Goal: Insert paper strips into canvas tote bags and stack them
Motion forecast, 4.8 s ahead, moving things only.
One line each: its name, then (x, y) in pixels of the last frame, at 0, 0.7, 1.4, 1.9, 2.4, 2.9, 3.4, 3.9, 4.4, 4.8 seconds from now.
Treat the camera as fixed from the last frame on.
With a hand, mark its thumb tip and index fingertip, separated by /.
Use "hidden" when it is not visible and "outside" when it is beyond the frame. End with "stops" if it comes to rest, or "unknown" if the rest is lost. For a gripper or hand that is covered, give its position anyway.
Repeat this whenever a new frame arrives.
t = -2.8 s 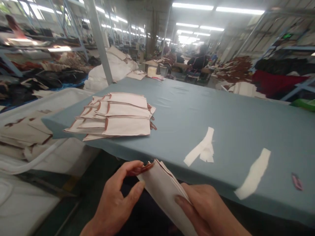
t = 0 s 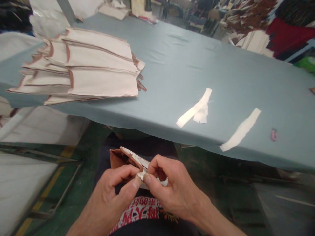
cream canvas tote bag with brown lining: (134, 164) (131, 164) (128, 167) (133, 175) (129, 178) (127, 177) (124, 177) (116, 224) (119, 224) (124, 226)
left hand: (140, 177)/(147, 183) (135, 178)/(145, 186) (136, 180)/(139, 190) (129, 173)/(131, 188) (127, 175)/(127, 186) (124, 177)/(127, 184) (118, 183)/(123, 193) (98, 225)/(102, 229) (108, 222)/(101, 229) (125, 198)/(109, 220)
right hand: (146, 175)/(152, 184) (140, 184)/(149, 187) (137, 185)/(143, 187) (149, 198)/(146, 189) (131, 185)/(138, 187) (126, 189)/(138, 191) (122, 195)/(135, 202) (105, 206)/(101, 207) (112, 205)/(115, 218) (127, 189)/(131, 209)

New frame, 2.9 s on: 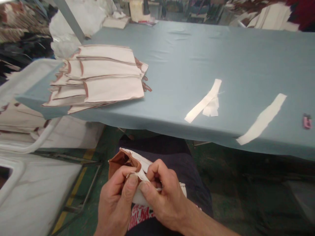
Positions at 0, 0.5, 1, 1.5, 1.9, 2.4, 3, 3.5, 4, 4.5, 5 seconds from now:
cream canvas tote bag with brown lining: (139, 172) (137, 171) (133, 209) (135, 209) (139, 212) (157, 210) (153, 185) (144, 171) (144, 179) (154, 163) (165, 144)
left hand: (136, 171)/(140, 178) (132, 177)/(137, 186) (117, 207)/(121, 214) (125, 204)/(121, 214) (138, 187)/(126, 207) (144, 191)/(132, 213) (141, 167)/(134, 190) (141, 168)/(146, 185) (140, 167)/(143, 186) unknown
right hand: (139, 182)/(150, 184) (136, 187)/(148, 193) (121, 193)/(118, 194) (127, 192)/(131, 204) (139, 180)/(145, 198) (157, 181)/(152, 191) (148, 165)/(145, 169) (150, 161)/(150, 175) (146, 174)/(150, 180) (163, 177)/(172, 181) (191, 131)/(191, 131)

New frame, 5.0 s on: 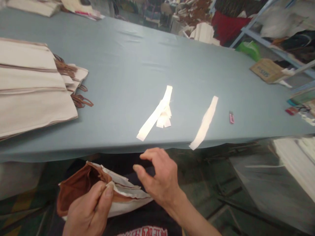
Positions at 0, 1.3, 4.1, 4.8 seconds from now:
cream canvas tote bag with brown lining: (106, 190) (138, 176) outside outside
white paper strip: (156, 115) (156, 113) outside outside
left hand: (110, 187)/(110, 206) (138, 145)/(139, 136) outside/(87, 213) outside/(109, 217)
right hand: (137, 162)/(139, 160) (149, 128)/(146, 133) (85, 185)/(95, 190) (118, 207)/(119, 184)

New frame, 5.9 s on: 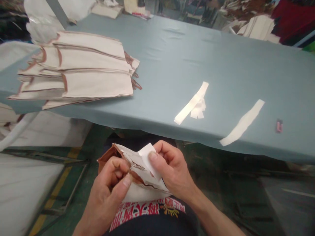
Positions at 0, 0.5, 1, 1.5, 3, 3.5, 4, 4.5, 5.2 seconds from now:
cream canvas tote bag with brown lining: (135, 176) (131, 178) (125, 177) (115, 184) (117, 184) (119, 183) (122, 180) (119, 177) (123, 169)
white paper strip: (149, 156) (141, 174) (143, 179) (132, 191) (135, 180) (137, 175) (139, 172) (135, 170) (137, 172)
left hand: (133, 169)/(126, 172) (136, 164)/(134, 182) (97, 161)/(111, 178) (110, 188)/(108, 199) (116, 174)/(122, 183) (123, 172)/(118, 185) (124, 167)/(123, 182) (120, 166)/(121, 182) (128, 175)/(126, 178)
right hand: (145, 153)/(149, 162) (129, 170)/(142, 176) (138, 166)/(141, 173) (126, 182)/(131, 189) (124, 179)/(135, 185) (128, 175)/(138, 179) (128, 172)/(139, 178) (124, 170)/(135, 176) (125, 170)/(137, 176)

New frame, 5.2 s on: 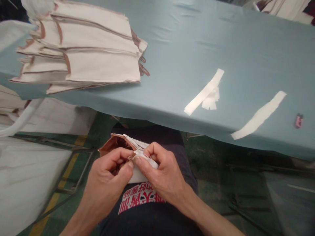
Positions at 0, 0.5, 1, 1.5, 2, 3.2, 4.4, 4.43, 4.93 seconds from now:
cream canvas tote bag with brown lining: (132, 157) (130, 160) (130, 161) (130, 164) (126, 165) (135, 159) (135, 165) (135, 164) (138, 158)
white paper strip: (147, 161) (144, 165) (151, 182) (149, 188) (141, 211) (153, 202) (151, 210) (152, 209) (154, 204)
left hand: (138, 163)/(135, 167) (129, 169)/(133, 169) (135, 168)/(139, 175) (130, 162)/(137, 171) (119, 172)/(124, 183) (127, 170)/(142, 169) (141, 173)/(128, 192) (141, 173)/(128, 191) (140, 174)/(134, 189)
right hand: (135, 159)/(146, 165) (135, 164)/(146, 173) (136, 163)/(145, 171) (149, 145)/(149, 150) (136, 172)/(147, 175) (146, 172)/(149, 173) (148, 183)/(153, 189) (149, 183)/(153, 189) (150, 174)/(156, 184)

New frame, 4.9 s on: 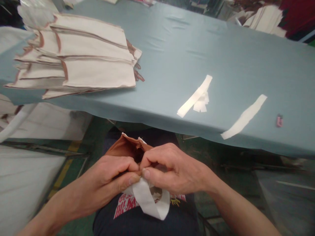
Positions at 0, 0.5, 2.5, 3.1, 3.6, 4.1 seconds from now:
cream canvas tote bag with brown lining: (134, 159) (132, 156) (131, 184) (143, 170) (132, 178) (139, 184)
white paper strip: (149, 201) (153, 199) hidden (157, 221) (98, 223) (108, 210)
left hand: (135, 174)/(131, 189) (140, 174)/(125, 193) (134, 224)/outside unknown
right hand: (145, 173)/(151, 182) (133, 185)/(150, 185) outside (153, 189)/(158, 167) (135, 171)/(145, 166) (141, 149)/(151, 157)

